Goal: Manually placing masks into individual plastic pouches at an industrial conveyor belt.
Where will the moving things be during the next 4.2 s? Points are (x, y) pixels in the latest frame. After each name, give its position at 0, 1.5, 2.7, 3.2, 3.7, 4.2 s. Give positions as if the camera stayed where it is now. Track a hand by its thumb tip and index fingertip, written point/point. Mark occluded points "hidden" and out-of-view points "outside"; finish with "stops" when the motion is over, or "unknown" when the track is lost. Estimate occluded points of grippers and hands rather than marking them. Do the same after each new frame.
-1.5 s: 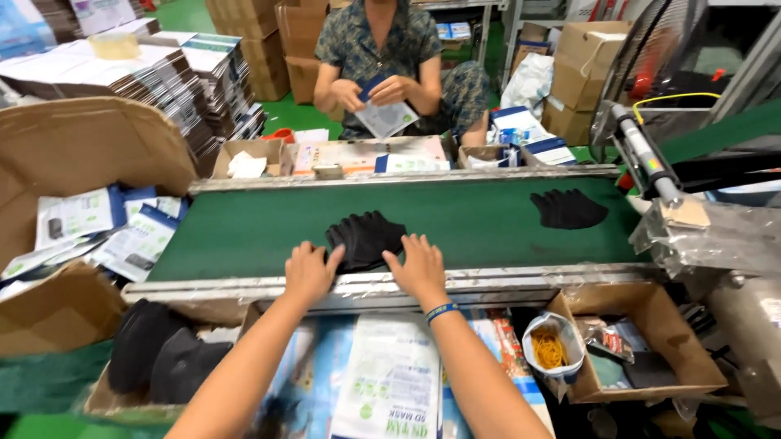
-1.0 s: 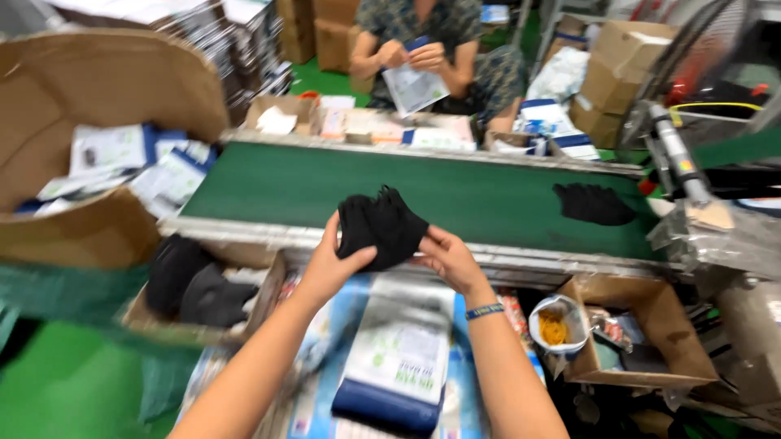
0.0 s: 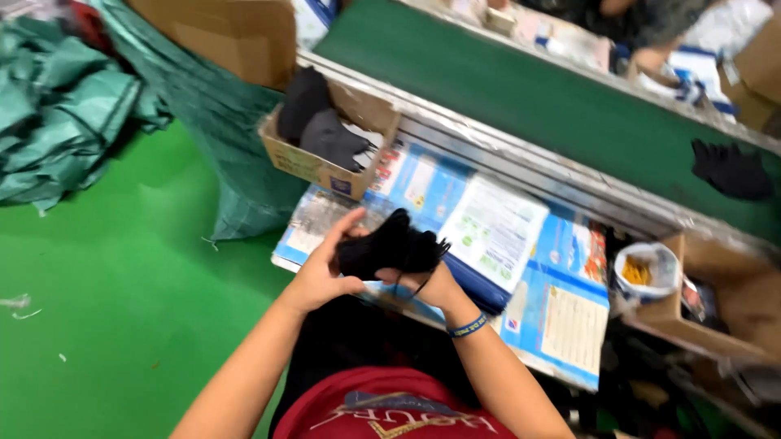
stack of black masks: (390, 249) (463, 316) hidden hidden hidden hidden
white and blue mask pouch: (491, 240) (499, 252) (462, 305) (471, 339) (485, 341) (484, 201)
left hand: (374, 286)/(369, 230) (446, 320)/(449, 304) (446, 322)/(460, 314) unknown
right hand: (382, 283)/(386, 266) (484, 262)/(473, 250) (444, 316)/(441, 310) (467, 348)/(460, 342) (502, 339)/(504, 339) (597, 306)/(586, 300)

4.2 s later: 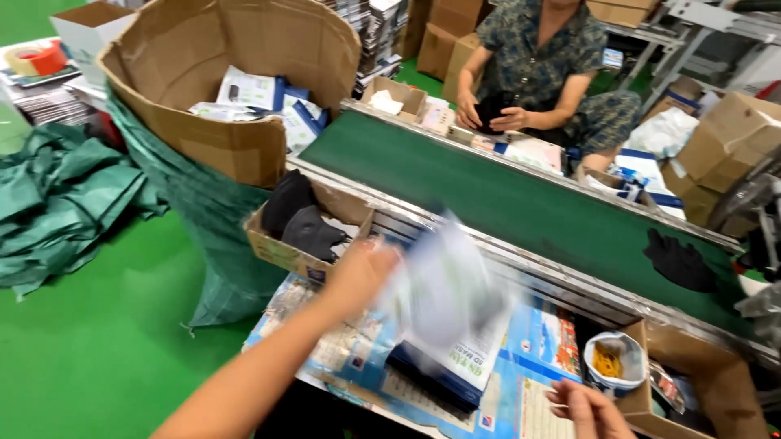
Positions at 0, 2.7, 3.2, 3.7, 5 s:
stack of black masks: (679, 261) (679, 261) (679, 261) (565, 231) (350, 349)
right hand: (567, 395)/(556, 389) (490, 402)/(509, 382) (520, 393)/(535, 374) (572, 247)/(589, 245) (357, 371)/(357, 341)

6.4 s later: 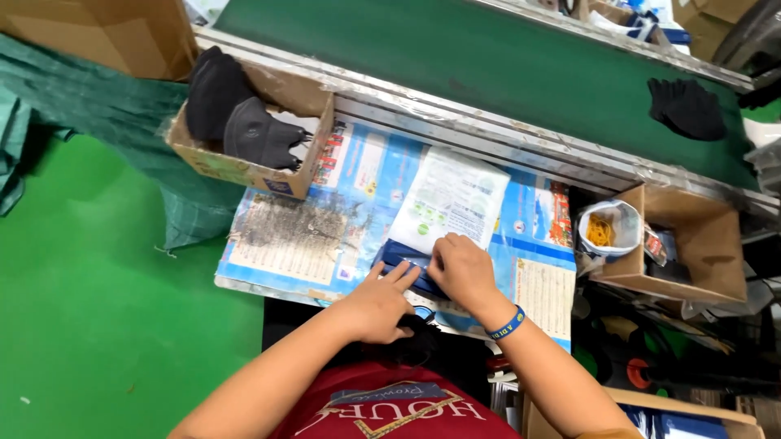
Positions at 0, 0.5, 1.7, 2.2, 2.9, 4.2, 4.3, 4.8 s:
stack of black masks: (409, 341) (393, 304) hidden hidden hidden hidden hidden hidden
white and blue mask pouch: (444, 217) (442, 219) (410, 373) (417, 326) (462, 343) outside outside hidden
stack of black masks: (687, 109) (687, 109) (687, 109) (687, 109) (687, 109) (618, 61) (599, 59) (495, 25)
left hand: (407, 338)/(411, 314) (388, 312)/(401, 301) (418, 384)/(420, 371) (415, 335)/(412, 293) (431, 334)/(418, 326) (295, 134)/(304, 131) (325, 151)/(332, 150) (475, 74)/(444, 55)
right hand: (434, 253)/(439, 256) (437, 252)/(426, 240) (410, 391)/(400, 338) (437, 316)/(433, 302) (498, 318)/(494, 312) (593, 98)/(621, 90) (568, 93)/(595, 84) (480, 86)/(477, 78)

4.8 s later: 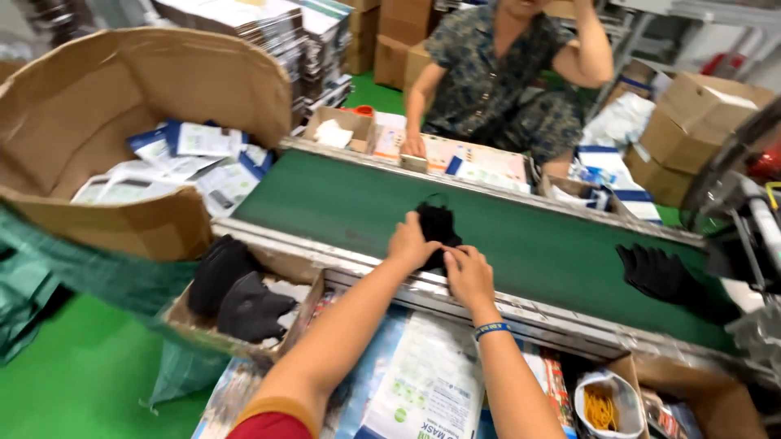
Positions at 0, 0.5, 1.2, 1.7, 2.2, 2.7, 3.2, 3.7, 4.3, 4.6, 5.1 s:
stack of black masks: (436, 232) (284, 430) outside outside outside outside outside hidden hidden hidden hidden
white and blue mask pouch: (425, 384) (425, 384) (425, 384) (417, 404) (416, 408) outside (422, 436) outside outside outside outside
left hand: (440, 243)/(412, 226) (309, 428)/(281, 336) outside/(272, 430) outside outside outside outside outside outside outside outside
right hand: (444, 256)/(442, 247) (344, 428)/(338, 389) outside outside outside outside outside outside outside outside outside

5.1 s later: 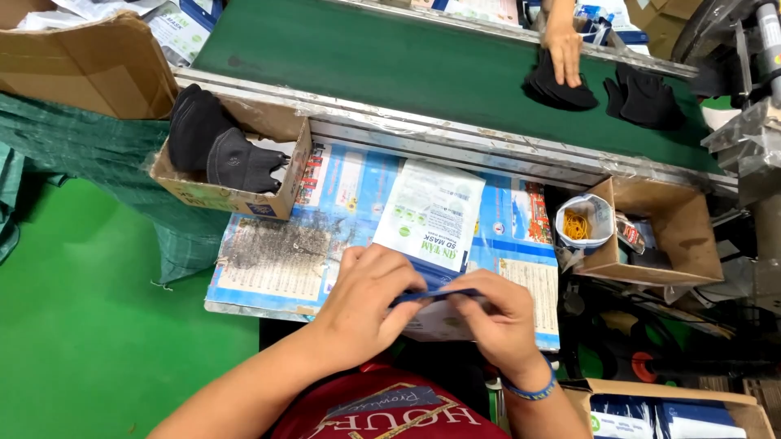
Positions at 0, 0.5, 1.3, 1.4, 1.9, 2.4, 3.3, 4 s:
white and blue mask pouch: (437, 312) (441, 331) (220, 3) outside hidden hidden hidden hidden
stack of black masks: (644, 98) (644, 98) (644, 98) (644, 98) (644, 98) (644, 98) (484, 27) (461, 80)
left hand: (416, 306)/(415, 291) (411, 319)/(388, 317) (233, 96)/(263, 109) (288, 160)/(298, 167) (340, 266)/(334, 248) (340, 273)/(337, 256) (417, 103)/(395, 95) (385, 148)/(374, 97)
right hand: (452, 300)/(447, 293) (467, 314)/(465, 306) (549, 249)/(538, 261) (519, 254)/(510, 259) (458, 276)/(481, 255) (513, 198)/(549, 164) (457, 95)/(466, 84) (476, 82)/(475, 84)

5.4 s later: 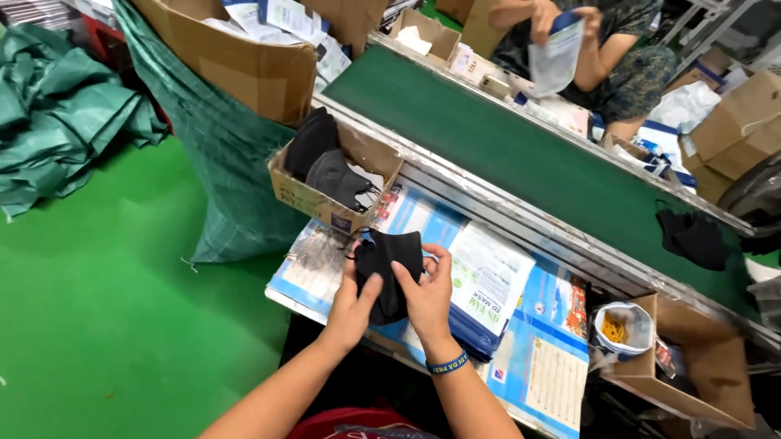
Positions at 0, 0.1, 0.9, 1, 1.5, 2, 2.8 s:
stack of black masks: (388, 273) (388, 274) (351, 275) (350, 272) (344, 280) (352, 278) (443, 290)
left hand: (381, 279)/(364, 239) (382, 280)/(357, 238) (343, 308)/(335, 263) (335, 300)/(323, 255) (352, 316)/(340, 266) (354, 320)/(347, 271) (384, 311)/(388, 288)
right hand: (395, 266)/(418, 247) (399, 267)/(424, 246) (370, 303)/(378, 285) (372, 299)/(377, 280) (366, 323)/(363, 283) (358, 319)/(362, 283) (392, 336)/(398, 295)

